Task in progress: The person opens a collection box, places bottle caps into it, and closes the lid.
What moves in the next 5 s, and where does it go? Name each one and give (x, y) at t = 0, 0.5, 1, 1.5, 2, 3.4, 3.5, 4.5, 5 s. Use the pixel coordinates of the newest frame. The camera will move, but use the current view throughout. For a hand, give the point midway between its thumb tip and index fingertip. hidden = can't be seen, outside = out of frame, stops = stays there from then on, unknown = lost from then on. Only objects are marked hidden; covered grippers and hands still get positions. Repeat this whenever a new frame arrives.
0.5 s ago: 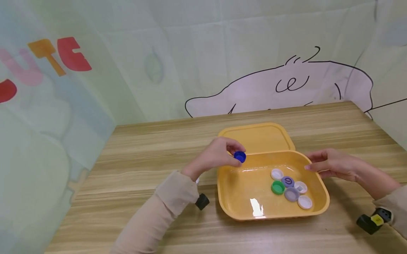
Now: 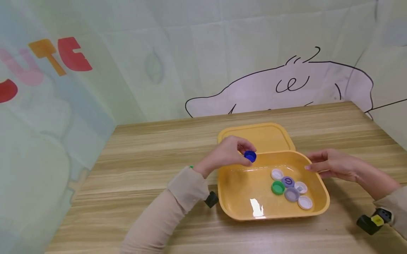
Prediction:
dark blue bottle cap: (250, 156) (259, 158) (267, 162) (271, 172) (268, 176) stops
left hand: (245, 159) (254, 160) (261, 164) (264, 174) (262, 177) (265, 164) (262, 163) (205, 163) (188, 167)

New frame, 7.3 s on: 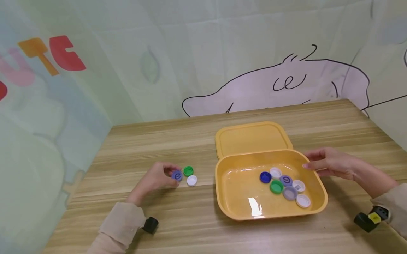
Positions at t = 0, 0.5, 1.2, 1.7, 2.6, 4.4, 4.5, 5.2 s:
translucent purple bottle cap: (177, 175) (179, 173) (190, 170) (201, 165) (219, 160) (250, 165) (252, 166) (261, 171)
left hand: (172, 176) (175, 173) (186, 170) (197, 166) (214, 163) (245, 167) (246, 168) (255, 173)

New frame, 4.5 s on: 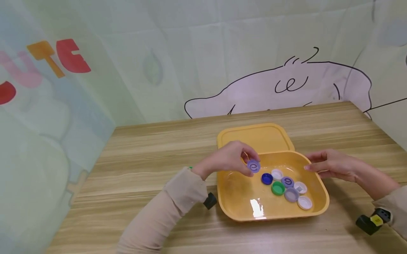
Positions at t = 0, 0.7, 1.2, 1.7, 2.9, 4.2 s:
translucent purple bottle cap: (253, 167) (262, 172) (271, 177) (279, 183) (286, 207) (290, 209)
left hand: (248, 169) (256, 174) (264, 179) (272, 185) (278, 208) (282, 204)

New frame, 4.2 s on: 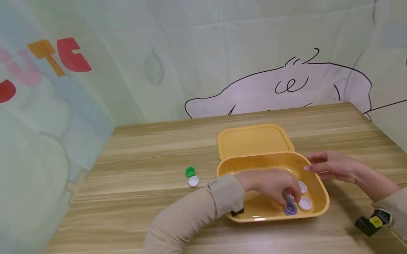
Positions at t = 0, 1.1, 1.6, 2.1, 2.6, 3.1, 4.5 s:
left hand: (282, 204) (255, 183) (229, 174) (200, 170) (178, 171) (179, 173) (185, 173)

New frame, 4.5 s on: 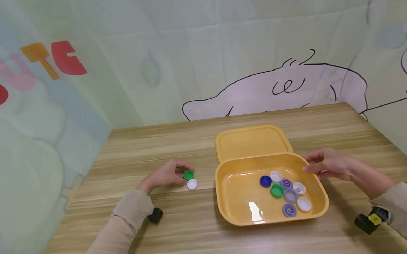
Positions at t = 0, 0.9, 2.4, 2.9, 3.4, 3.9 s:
green bottle cap: (188, 175) (188, 174) (201, 169) (208, 167) (218, 164) (231, 163)
left hand: (183, 176) (183, 174) (196, 170) (202, 167) (212, 167) (225, 165)

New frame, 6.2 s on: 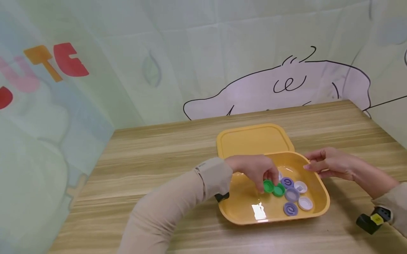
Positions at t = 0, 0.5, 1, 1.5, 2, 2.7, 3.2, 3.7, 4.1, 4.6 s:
white bottle cap: (193, 184) (193, 184) (193, 184) (193, 184) (193, 184) (193, 183) (196, 181) (202, 177) (210, 173) (224, 171)
left hand: (259, 188) (259, 190) (262, 189) (249, 178) (204, 173) (185, 183) (190, 184) (196, 180) (204, 176) (217, 175)

